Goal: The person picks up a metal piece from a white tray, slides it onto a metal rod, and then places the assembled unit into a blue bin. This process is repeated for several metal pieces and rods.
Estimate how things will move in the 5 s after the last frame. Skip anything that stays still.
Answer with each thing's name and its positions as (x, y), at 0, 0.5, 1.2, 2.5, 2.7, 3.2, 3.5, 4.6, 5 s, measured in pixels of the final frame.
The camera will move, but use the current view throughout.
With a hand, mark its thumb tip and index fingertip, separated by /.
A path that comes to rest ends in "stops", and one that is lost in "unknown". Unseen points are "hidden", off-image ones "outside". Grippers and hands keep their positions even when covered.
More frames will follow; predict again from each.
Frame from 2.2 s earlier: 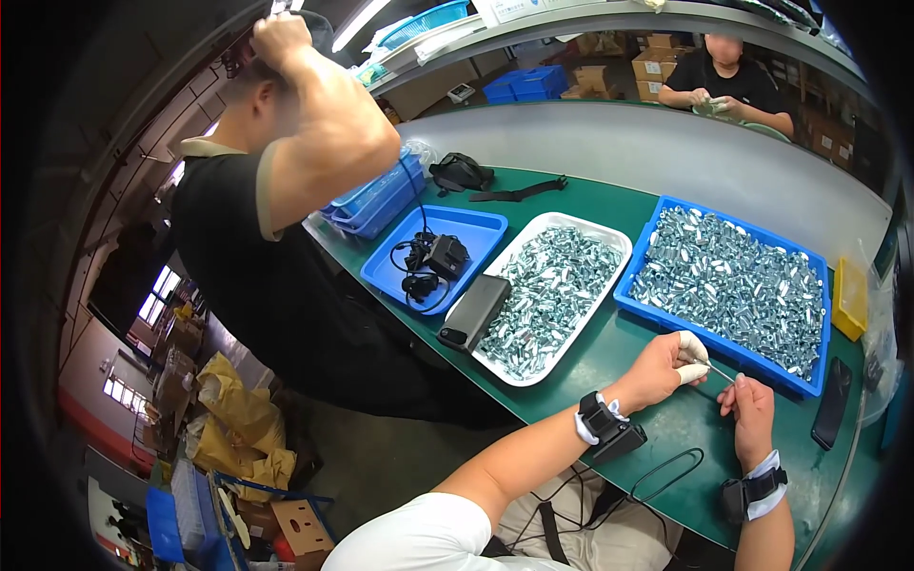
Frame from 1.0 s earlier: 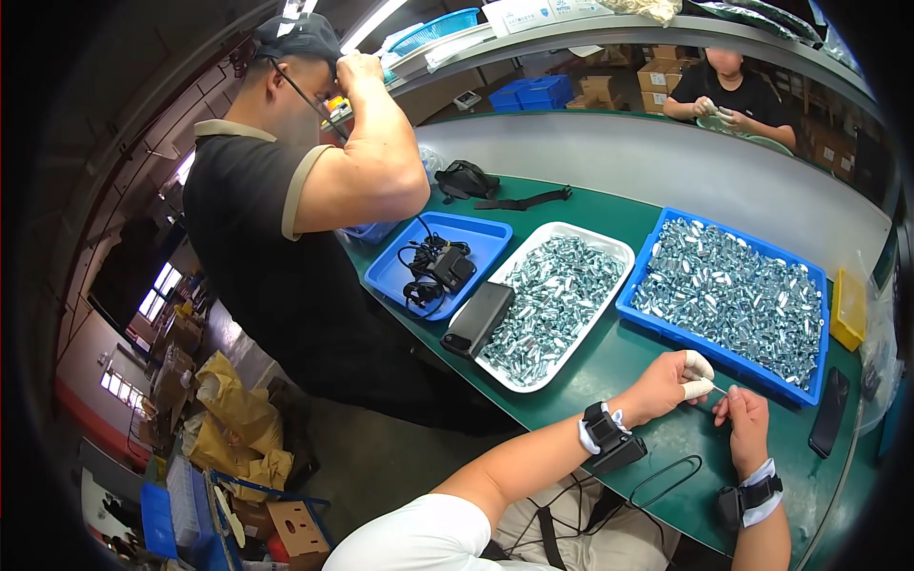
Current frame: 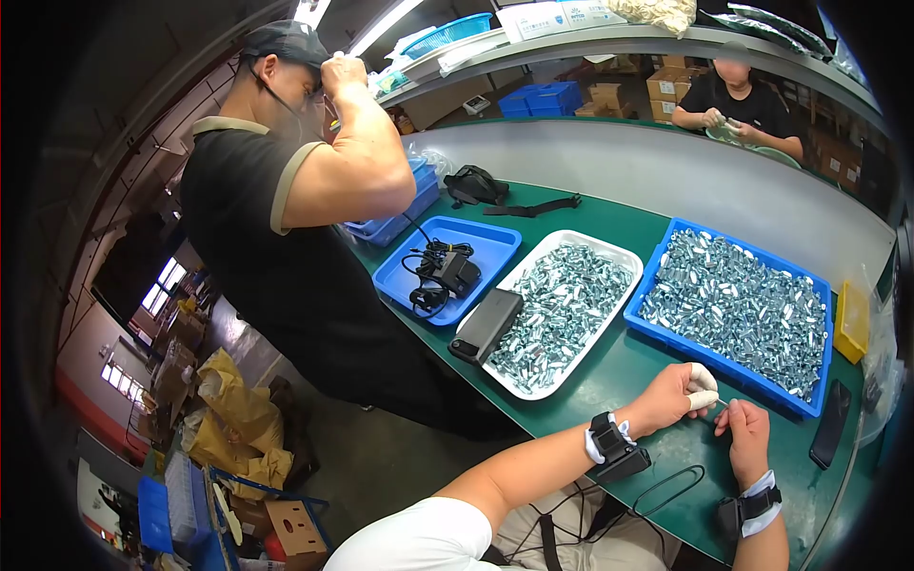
left hand: (713, 397)/(713, 394) (715, 395)/(714, 392) (720, 404)/(717, 403) (726, 406)/(722, 404) (715, 386)/(707, 395) (601, 324)/(599, 310) (680, 312)/(684, 298) (716, 400)/(708, 406) (725, 412)/(713, 415)

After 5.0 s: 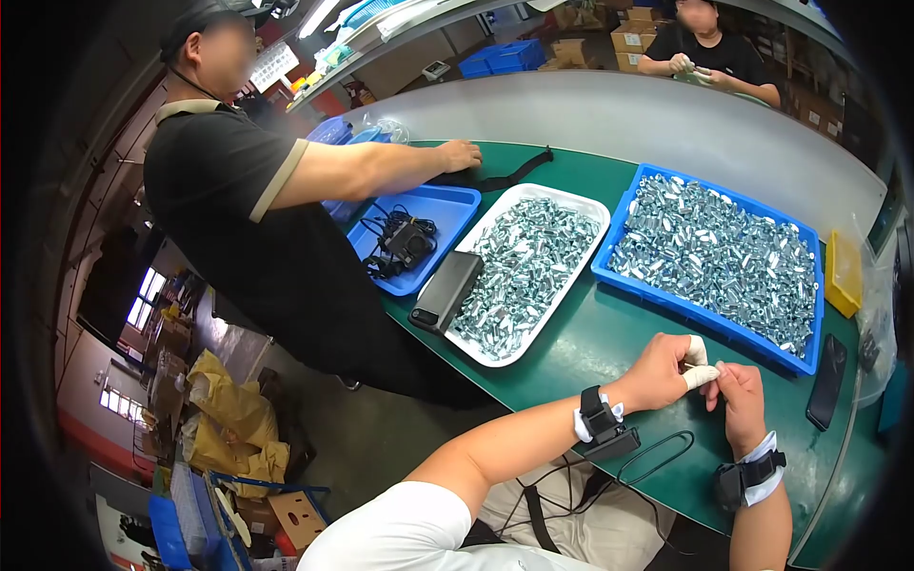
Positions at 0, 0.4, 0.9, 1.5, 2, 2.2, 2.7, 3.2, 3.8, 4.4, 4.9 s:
thin metal rod: (717, 368) (712, 367) (703, 359) (701, 361) (699, 353) (694, 354) (717, 340) (712, 366) (720, 363) (715, 339) (732, 327)
small silver metal piece: (697, 365) (702, 360) (689, 353) (609, 309) hidden hidden hidden hidden hidden hidden hidden
small silver metal piece: hidden hidden hidden hidden hidden hidden (696, 317) (693, 355) (700, 357) hidden hidden
left hand: (712, 370)/(699, 374) (704, 365)/(698, 365) (701, 363)/(699, 356) (605, 313)/(604, 309) (665, 264)/(665, 246) (663, 261)/(668, 248) (700, 314)/(701, 314) (701, 365)/(699, 364) (712, 361)/(704, 359) (498, 286)/(496, 272) (587, 335)/(587, 325)
right hand: (721, 362)/(710, 395) (720, 361)/(709, 394) (719, 357)/(706, 389) (717, 359)/(705, 388) (721, 356)/(707, 384) (714, 358)/(700, 385) (735, 346)/(719, 375) (718, 362)/(709, 391) (727, 354)/(716, 387) (733, 340)/(723, 372) (750, 337)/(736, 361)

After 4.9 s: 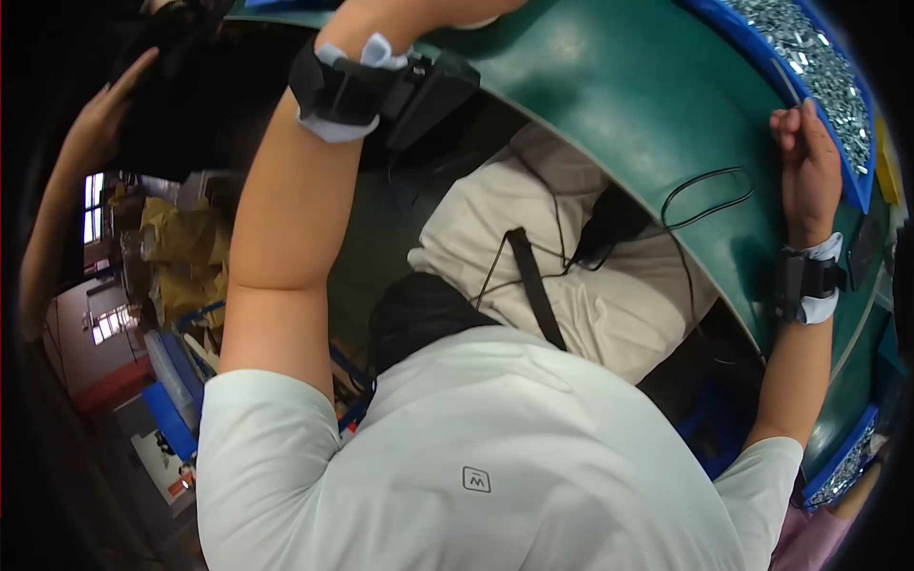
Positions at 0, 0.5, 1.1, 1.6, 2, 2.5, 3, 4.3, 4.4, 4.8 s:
thin metal rod: (787, 81) (753, 80) (765, 96) (764, 96) (769, 96) (778, 106) (778, 93) (775, 114) (772, 111) (768, 89)
small silver metal piece: hidden hidden hidden hidden (760, 4) (765, 69) (751, 60) (764, 92) (763, 91) hidden
left hand: outside (727, 3)/outside (720, 11)/(720, 5) (720, 18)/(717, 11) (766, 22)/(763, 3) (751, 69)/(772, 67) (756, 72)/(765, 67) (763, 104)/(762, 87) (763, 105)/(760, 89) outside
right hand: (808, 107)/(789, 124) (779, 100)/(753, 125) (789, 111)/(768, 137) (790, 111)/(768, 138) (792, 114)/(770, 137) (798, 129)/(781, 151) (802, 115)/(777, 136) (787, 116)/(768, 147) (781, 116)/(763, 145) (790, 109)/(769, 132)

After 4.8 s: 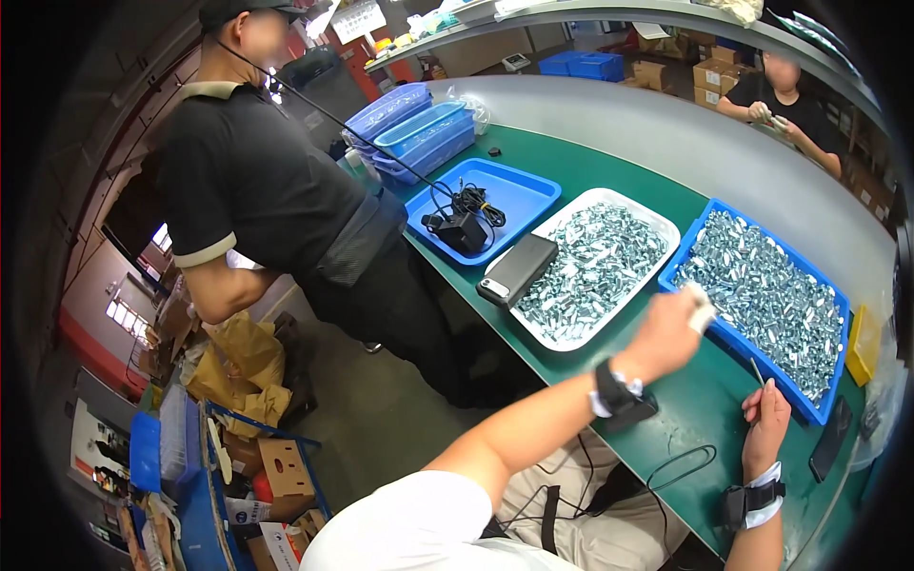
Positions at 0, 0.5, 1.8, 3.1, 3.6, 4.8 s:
thin metal rod: (757, 371) (751, 378) (745, 368) (753, 378) (756, 394) (746, 378)
small silver metal piece: hidden hidden hidden (735, 352) (740, 382) hidden
left hand: (709, 311)/(703, 310) (620, 313)/(616, 310) (703, 291)/(702, 282) (738, 362)/(741, 362) (745, 393)/(740, 389) (680, 308)/(682, 295)

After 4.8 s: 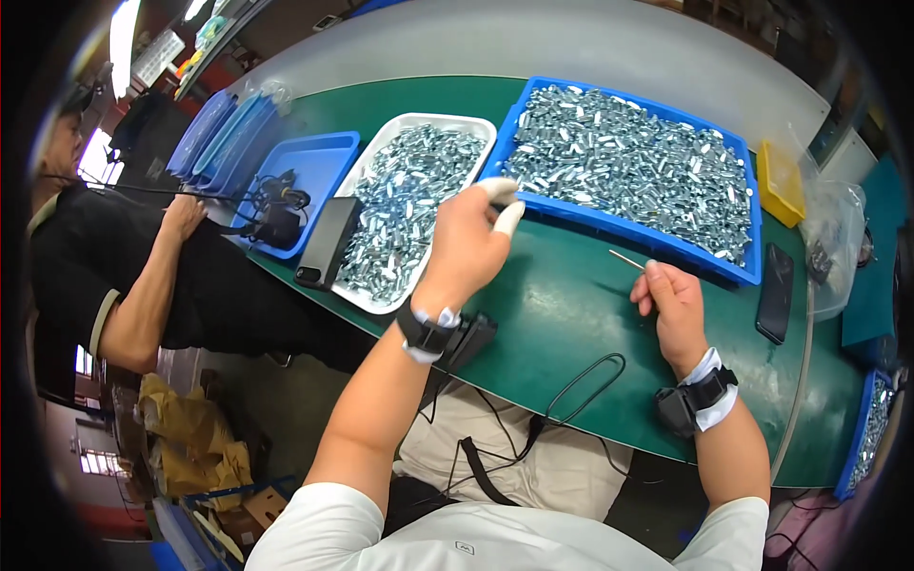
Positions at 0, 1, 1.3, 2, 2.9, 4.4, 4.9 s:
thin metal rod: (628, 260) (636, 257) (644, 264) (642, 259) (638, 266) (639, 280) (645, 281)
small silver metal piece: hidden (594, 238) (609, 247) (598, 237) (596, 246) (616, 275) (619, 275)
left hand: (511, 209)/(510, 194) (604, 239)/(609, 241) (613, 253)/(618, 248) (593, 221)/(596, 226) (607, 256)/(606, 249) (623, 276)/(616, 273) (624, 280)/(619, 275)

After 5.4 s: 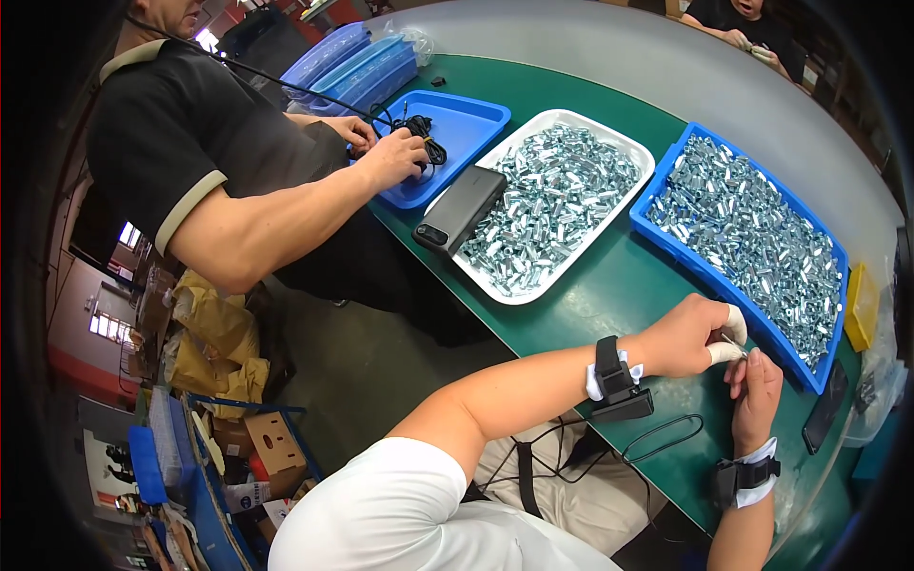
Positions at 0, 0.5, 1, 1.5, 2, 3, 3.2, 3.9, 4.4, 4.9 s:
thin metal rod: (745, 353) (737, 336) (727, 332) (733, 335) (743, 333) (736, 335) (741, 342) (739, 337) (739, 344) (746, 362)
small silver metal piece: hidden hidden hidden hidden (725, 304) (723, 305) (731, 320) (728, 315) (729, 330) (726, 346)
left hand: (741, 352)/(737, 343) (619, 236)/(616, 224) (668, 230)/(671, 219) (701, 228)/(708, 223) (729, 311)/(736, 308) (722, 301)/(725, 291) (731, 316)/(738, 309) (733, 305)/(730, 302) (738, 323)/(722, 333) (744, 358)/(721, 353)

